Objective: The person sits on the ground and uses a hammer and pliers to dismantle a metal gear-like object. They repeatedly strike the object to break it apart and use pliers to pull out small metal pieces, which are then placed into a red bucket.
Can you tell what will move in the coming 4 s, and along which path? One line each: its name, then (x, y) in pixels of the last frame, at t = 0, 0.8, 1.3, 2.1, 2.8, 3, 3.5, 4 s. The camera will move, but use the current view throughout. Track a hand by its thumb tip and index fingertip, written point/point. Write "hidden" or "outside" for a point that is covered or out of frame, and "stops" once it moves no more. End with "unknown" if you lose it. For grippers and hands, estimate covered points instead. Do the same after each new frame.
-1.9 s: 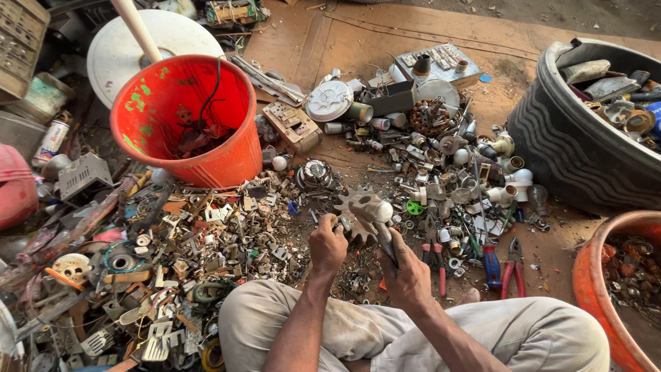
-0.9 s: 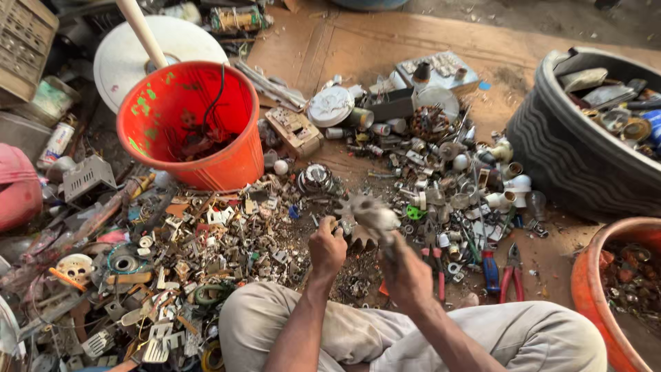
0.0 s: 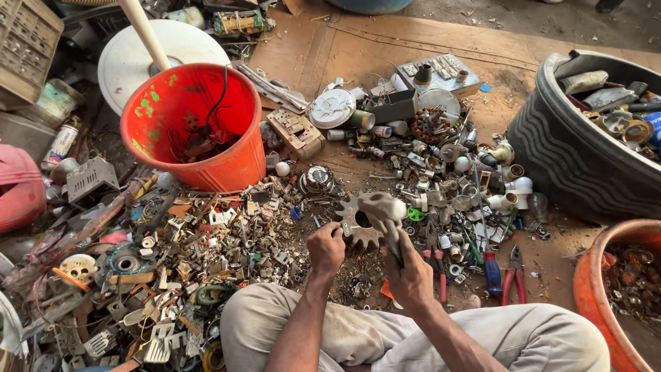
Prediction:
metal hammer: (387, 221) (396, 241) (405, 241) (407, 251) (407, 251) (407, 251) (404, 255) (413, 260)
small dark grey socket part: (340, 228) (339, 226) (333, 234) (362, 264) (343, 255) (334, 253) (289, 182) hidden
left hand: (340, 229)/(338, 222) (333, 229)/(332, 226) (319, 232)/(320, 228) (353, 245)/(355, 236) (333, 231)/(345, 225) (329, 236)/(333, 227) (272, 167)/(281, 172) (350, 240)/(346, 234)
right hand: (386, 255)/(401, 230) (391, 248)/(388, 252) (396, 257)/(406, 252) (366, 274)/(367, 270) (459, 222)/(457, 220) (567, 227)/(550, 223) (376, 250)/(374, 248) (398, 237)/(396, 237)

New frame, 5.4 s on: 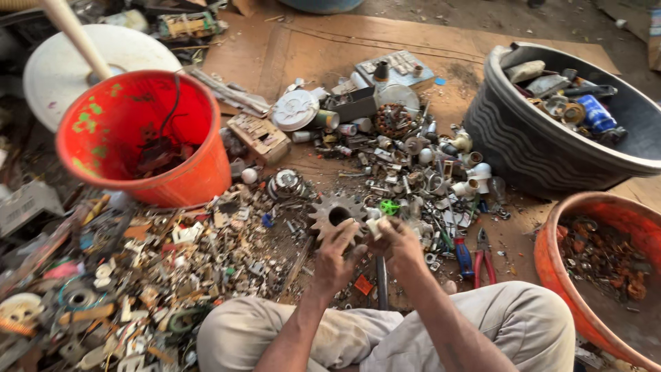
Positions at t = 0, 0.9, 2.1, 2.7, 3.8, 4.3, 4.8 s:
metal hammer: (381, 269) (379, 248) (403, 229) (364, 252) stops
cream-coloured bulb holder: (378, 226) (327, 231) (321, 233) (321, 231) (341, 262) (316, 261) (315, 262)
left hand: (362, 247)/(352, 223) (320, 241)/(317, 237) (315, 246)/(316, 245) (315, 240)/(320, 238) (331, 242)/(341, 256) (302, 241)/(319, 255) (309, 245)/(318, 257)
right hand: (386, 222)/(382, 218) (375, 263)/(390, 252) (382, 253)/(387, 254) (358, 256)/(360, 268) (352, 265)/(351, 249) (412, 268)/(417, 268) (420, 289)/(414, 261)

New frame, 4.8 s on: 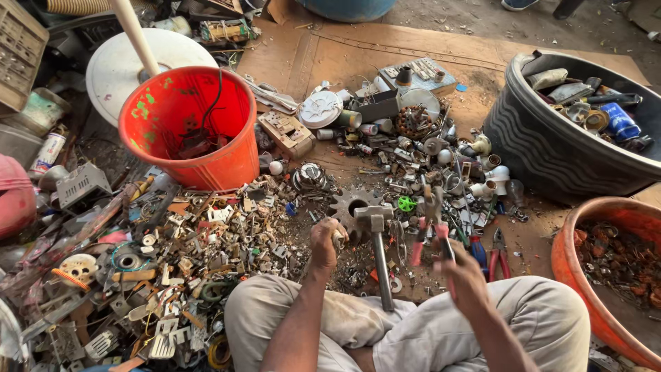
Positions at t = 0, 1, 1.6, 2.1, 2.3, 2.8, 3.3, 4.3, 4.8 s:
pliers with red and black handles: (434, 227) (377, 277) (381, 279) (375, 277) (376, 277) (376, 274) (383, 272) (372, 272) (378, 260)
left hand: (333, 222)/(341, 234) (337, 223)/(337, 225) (340, 230)/(348, 234) (341, 227)/(347, 235) (342, 226)/(348, 235) (351, 224)/(351, 232) (344, 227)/(353, 241) (340, 224)/(348, 223) (344, 214)/(349, 232)
right hand: (436, 267)/(431, 243) (406, 314)/(360, 285) (406, 310)/(369, 290) (381, 315)/(372, 303) (392, 310)/(382, 287) (397, 313)/(380, 292) (387, 296)/(392, 286) (389, 324)/(367, 293) (390, 277)/(392, 270)

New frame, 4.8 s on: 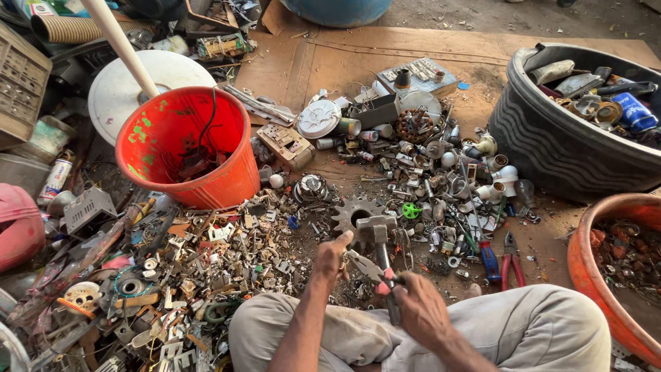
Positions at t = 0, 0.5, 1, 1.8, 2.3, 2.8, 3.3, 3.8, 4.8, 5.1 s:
pliers with red and black handles: (383, 280) (379, 275) (386, 296) (384, 294) (384, 279) (393, 266) (501, 251) (501, 244) (428, 284) (413, 299)
cream-coloured bulb holder: (345, 258) (346, 254) (348, 260) (350, 255) (348, 254) (354, 262) (350, 255) (352, 272) (524, 144) (469, 209)
left hand: (346, 232)/(352, 250) (340, 230)/(353, 244) (339, 238)/(344, 258) (349, 240)/(345, 256) (341, 234)/(347, 255) (344, 241)/(356, 258) (345, 237)/(352, 247) (354, 254)/(361, 253) (529, 98)/(531, 105) (468, 195)/(478, 199)
right hand: (397, 296)/(399, 289) (393, 304)/(383, 292) (404, 337)/(395, 325) (402, 330)/(399, 326) (398, 301)/(400, 294) (396, 309)/(394, 299) (487, 290)/(482, 275) (487, 283)/(481, 263) (425, 307)/(419, 303) (411, 316)/(410, 316)

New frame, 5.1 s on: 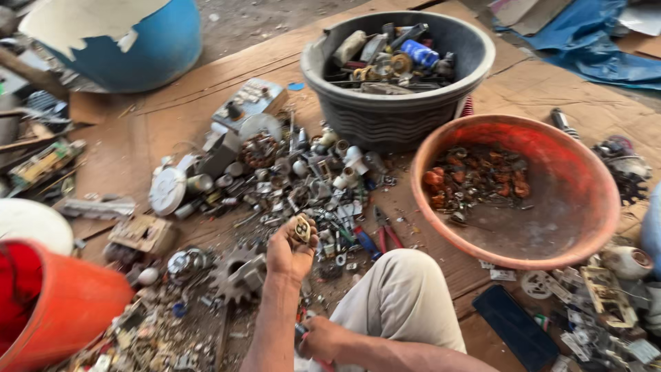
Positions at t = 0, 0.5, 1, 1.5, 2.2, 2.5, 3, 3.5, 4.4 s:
pliers with red and black handles: (303, 332) (303, 338) (295, 333) (311, 310) (323, 241) (317, 232) (315, 237) (307, 250) (299, 281)
cream-coloured bulb holder: (301, 229) (277, 282) (361, 268) hidden hidden hidden hidden hidden hidden
small copper wire coil part: hidden hidden hidden hidden hidden (330, 279) (302, 270) (295, 286) (259, 303)
left hand: (292, 219)/(305, 216) (267, 273)/(268, 267) (379, 265)/(375, 256) (354, 317)/(354, 302) (308, 288)/(300, 284) (325, 280)/(318, 279) (302, 266)/(299, 261) (297, 294)/(300, 290) (260, 308)/(264, 300)
right hand: (304, 351)/(305, 350) (313, 350)/(304, 345) (306, 346)/(305, 346) (324, 344)/(317, 339) (333, 261)/(327, 255) (328, 258)/(322, 249) (326, 263)/(320, 253) (320, 271)/(317, 266) (325, 297)/(319, 295)

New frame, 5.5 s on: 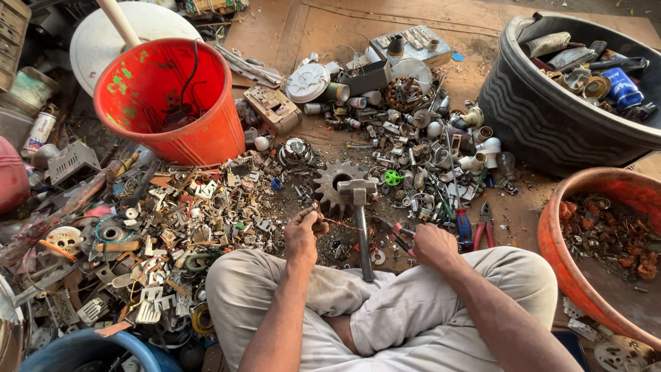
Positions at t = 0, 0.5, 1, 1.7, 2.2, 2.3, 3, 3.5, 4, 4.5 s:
metal hammer: (362, 217) (362, 217) (362, 217) (362, 217) (371, 209) (373, 210) (373, 213) (372, 212) (404, 208) (402, 205)
pliers with red and black handles: (401, 234) (418, 206) stops
small copper wire coil part: (316, 215) (309, 210) (340, 226) (337, 204) (330, 189) (330, 188) hidden hidden hidden hidden
left hand: (314, 213)/(316, 210) (300, 207)/(304, 205) (349, 227)/(349, 223) (331, 200)/(329, 194) (331, 190)/(329, 179) (330, 191)/(329, 179) (291, 206)/(294, 207) (304, 212)/(300, 210) (363, 270)/(358, 270) (386, 263)/(385, 265)
right hand: (411, 247)/(424, 244) (429, 214)/(438, 215) (388, 225)/(387, 213) (370, 223)/(371, 214) (366, 220)/(369, 228) (366, 221)/(369, 229) (364, 224)/(371, 233) (362, 226)/(369, 232) (396, 221)/(399, 225) (398, 217)/(399, 222)

